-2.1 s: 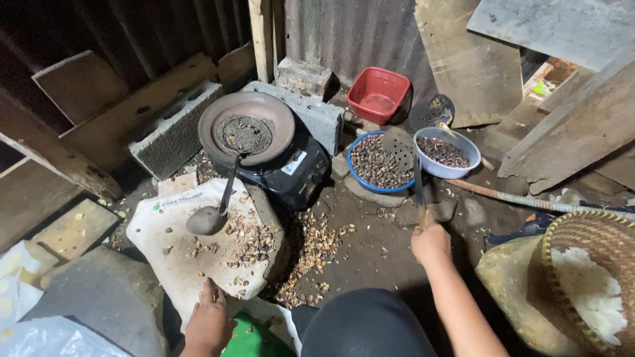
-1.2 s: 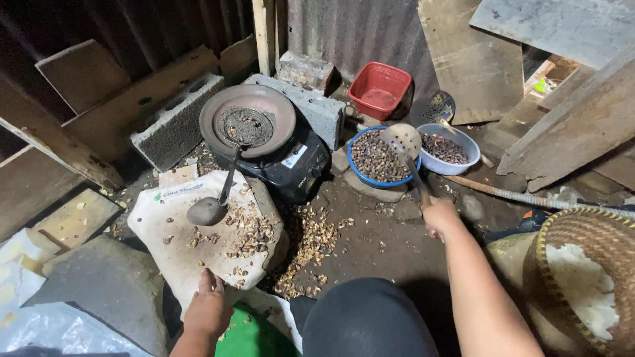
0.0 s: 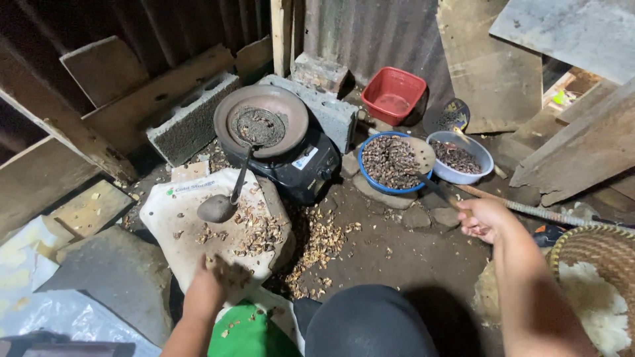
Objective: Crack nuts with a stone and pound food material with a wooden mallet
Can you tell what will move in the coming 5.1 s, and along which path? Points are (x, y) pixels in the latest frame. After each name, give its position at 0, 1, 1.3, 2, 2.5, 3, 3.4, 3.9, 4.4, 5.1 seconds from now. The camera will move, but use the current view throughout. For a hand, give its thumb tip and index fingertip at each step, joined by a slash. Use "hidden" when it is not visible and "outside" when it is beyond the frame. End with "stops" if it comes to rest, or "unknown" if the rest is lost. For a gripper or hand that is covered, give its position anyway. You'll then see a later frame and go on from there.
perforated metal skimmer: (419, 163) (315, 97) (301, 109) (282, 114) (294, 104) (404, 137) stops
long-handled wire strainer: (252, 145) (252, 117) (249, 101) (233, 99) (233, 109) (253, 143) (263, 138) (263, 125) (270, 127) (273, 127)
handful of roasted brown nuts: hidden hidden hidden hidden hidden hidden hidden hidden (246, 120) (222, 193)
left hand: (226, 274)/(227, 265) (215, 169)/(227, 178) (198, 162)/(219, 165) (176, 167)/(197, 172) (178, 172)/(195, 179) (245, 190)/(260, 196) (273, 223)/(283, 232) (192, 232)/(185, 219) (249, 271)/(257, 259) (224, 235)/(230, 228)
right hand: (463, 206)/(458, 209) (347, 129)/(348, 123) (321, 140)/(318, 123) (317, 151)/(309, 133) (318, 150)/(317, 133) (376, 198)/(386, 185) (280, 173)/(283, 164) (308, 158)/(302, 148) (282, 120)/(283, 126) (244, 117)/(250, 116)

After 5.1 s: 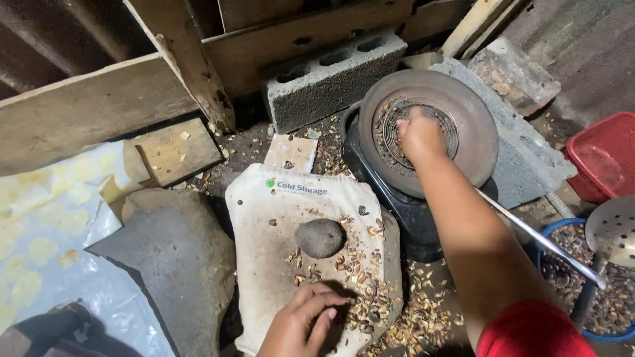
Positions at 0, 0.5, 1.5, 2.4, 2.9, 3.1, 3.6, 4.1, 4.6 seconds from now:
round grey stone: (319, 238) (311, 232) (352, 259) (324, 273) (331, 264) (332, 256) (323, 249) (311, 269) (321, 262)
handful of roasted brown nuts: (338, 226) (287, 280) hidden hidden hidden hidden hidden hidden hidden
left hand: (333, 315)/(343, 306) (267, 260)/(288, 253) (329, 285)/(325, 277) (305, 298)/(296, 276) (306, 279)/(302, 274) (312, 286)/(302, 273) (297, 288)/(293, 279) (300, 293)/(288, 270) (291, 296)/(288, 286)
right hand: (405, 121)/(412, 123) (306, 236)/(303, 232) (341, 289)/(341, 257) (312, 302)/(301, 274) (323, 290)/(319, 262) (323, 293)/(319, 262) (313, 276)/(310, 251) (307, 300)/(296, 273) (313, 292)/(304, 268)

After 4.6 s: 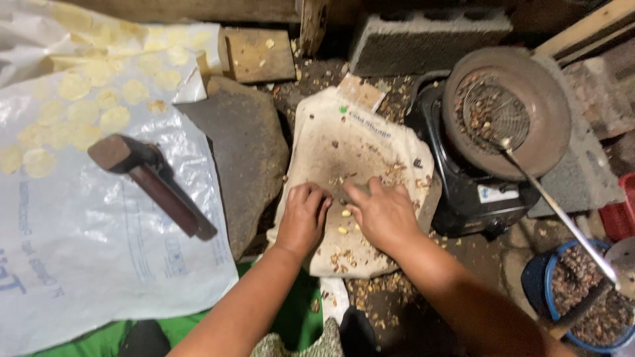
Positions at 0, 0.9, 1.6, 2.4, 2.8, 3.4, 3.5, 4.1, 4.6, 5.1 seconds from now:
right hand: (352, 204)/(349, 184) (348, 205)/(346, 183) (355, 198)/(357, 175) (346, 196)/(350, 175) (359, 204)/(358, 181) (342, 202)/(348, 182) (343, 209)/(337, 189) (349, 196)/(353, 173) (349, 201)/(348, 177) (342, 197)/(339, 177)

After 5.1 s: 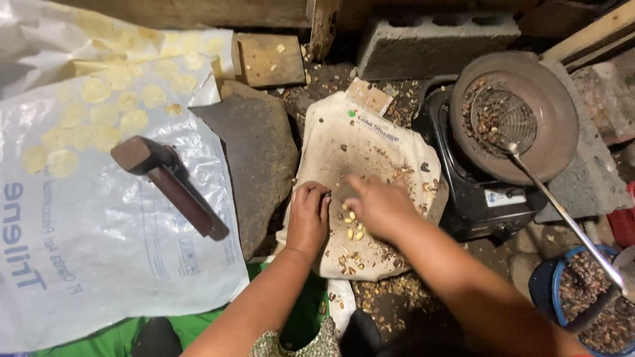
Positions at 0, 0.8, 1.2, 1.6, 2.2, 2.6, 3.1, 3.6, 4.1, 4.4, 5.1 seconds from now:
round grey stone: (352, 192) (348, 184) (364, 190) (346, 182) (382, 188) (388, 190) (363, 193) (362, 192) (398, 190) stops
left hand: (329, 199)/(330, 192) (322, 208)/(329, 198) (335, 198)/(330, 173) (350, 224)/(324, 183) (344, 226)/(339, 210) (354, 197)/(359, 188) (354, 218)/(339, 181) (362, 222)/(340, 180) (383, 355)/outside outside (340, 245)/(337, 237)
right hand: (350, 200)/(347, 180) (342, 201)/(343, 180) (365, 205)/(368, 179) (344, 196)/(343, 170) (378, 199)/(381, 175) (387, 201)/(394, 180) (365, 203)/(361, 179) (365, 201)/(363, 181) (360, 230)/(355, 225) (369, 236)/(363, 231) (367, 215)/(365, 207)

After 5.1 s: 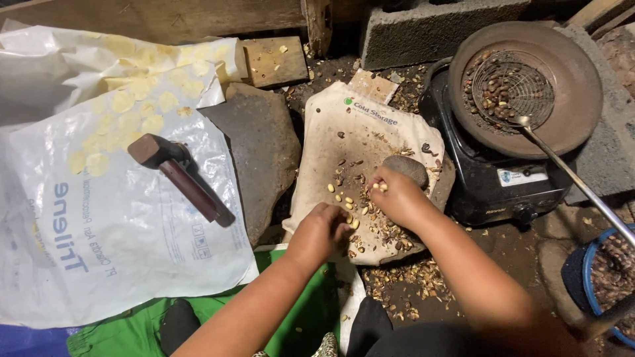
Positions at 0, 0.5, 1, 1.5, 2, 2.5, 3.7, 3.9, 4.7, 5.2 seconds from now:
brown wooden-handled mallet: (169, 167) (169, 167) (169, 167) (169, 167) (169, 167) (169, 167) (132, 124) (145, 106) (134, 114) (77, 85)
handful of pale yellow kernels: (350, 207) (354, 212) (352, 203) (333, 221) (306, 216) (57, 130) (12, 238) stops
left hand: (347, 229)/(344, 221) (350, 224)/(349, 217) (341, 204)/(339, 195) (321, 201)/(336, 201) (300, 199)/(311, 194) (32, 94)/(65, 97) (153, 153)/(147, 150) (135, 162)/(134, 159) (133, 170)/(128, 164) (151, 158)/(146, 154)
right hand: (372, 198)/(371, 190) (370, 211)/(371, 202) (359, 222)/(357, 217) (344, 216)/(339, 206) (330, 203)/(323, 192) (191, 199)/(198, 177) (139, 137)/(170, 132) (147, 128)/(183, 124) (137, 134)/(172, 133) (83, 119)/(117, 128)

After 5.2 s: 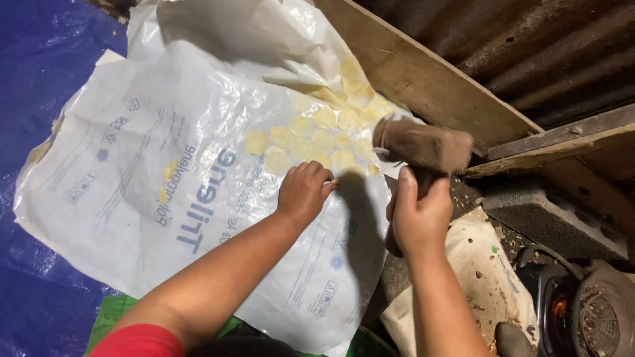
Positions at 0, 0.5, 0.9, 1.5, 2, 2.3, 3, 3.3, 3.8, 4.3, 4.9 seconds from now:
brown wooden-handled mallet: (424, 157) (364, 169) (383, 164) (359, 178) (342, 171) (345, 172) (315, 190) (326, 179) (309, 175) (289, 188) (283, 182)
left hand: (332, 188)/(328, 181) (307, 197)/(306, 188) (319, 194)/(317, 189) (293, 193)/(292, 183) (304, 193)/(298, 188) (290, 192)/(292, 183) (267, 182)/(271, 176) (265, 193)/(262, 181) (267, 190)/(265, 188) (246, 197)/(248, 194) (230, 175)/(235, 166)
right hand: (390, 173)/(397, 192) (347, 192)/(364, 196) (362, 182)/(374, 188) (346, 197)/(364, 202) (330, 190)/(349, 194) (330, 193)/(350, 188) (311, 204)/(331, 207) (315, 203)/(336, 205) (304, 193)/(323, 196) (283, 205)/(305, 206) (276, 202)/(300, 202)

